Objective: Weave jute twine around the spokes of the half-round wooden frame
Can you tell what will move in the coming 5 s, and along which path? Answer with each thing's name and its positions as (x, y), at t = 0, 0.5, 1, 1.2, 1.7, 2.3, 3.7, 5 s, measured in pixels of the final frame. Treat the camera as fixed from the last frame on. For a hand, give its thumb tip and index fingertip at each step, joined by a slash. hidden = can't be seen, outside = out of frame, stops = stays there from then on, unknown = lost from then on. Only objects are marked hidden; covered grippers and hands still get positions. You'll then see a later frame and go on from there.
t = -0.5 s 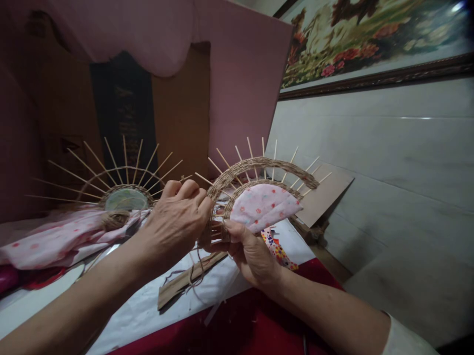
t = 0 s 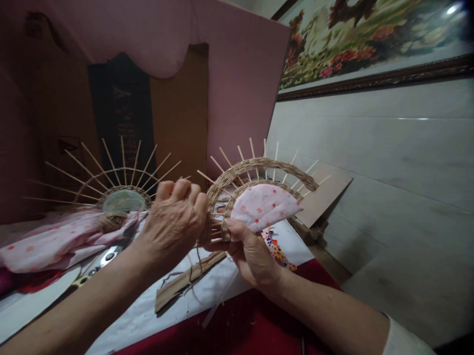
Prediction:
loose strand of jute twine: (199, 258) (203, 255) (200, 259) (200, 258) (201, 257) (200, 257) (194, 251) (221, 234)
left hand: (194, 203)/(196, 208) (208, 213)/(211, 213) (202, 214)/(202, 221) (201, 216)/(198, 223) (200, 211)/(200, 217) (205, 212)/(205, 217) (198, 199)/(207, 200) (218, 225)/(214, 225)
right hand: (227, 222)/(219, 217) (230, 216)/(224, 212) (226, 221)/(221, 220) (226, 222)/(221, 220) (227, 221)/(224, 218) (226, 221)/(220, 220) (228, 219)/(223, 214) (239, 203)/(234, 194)

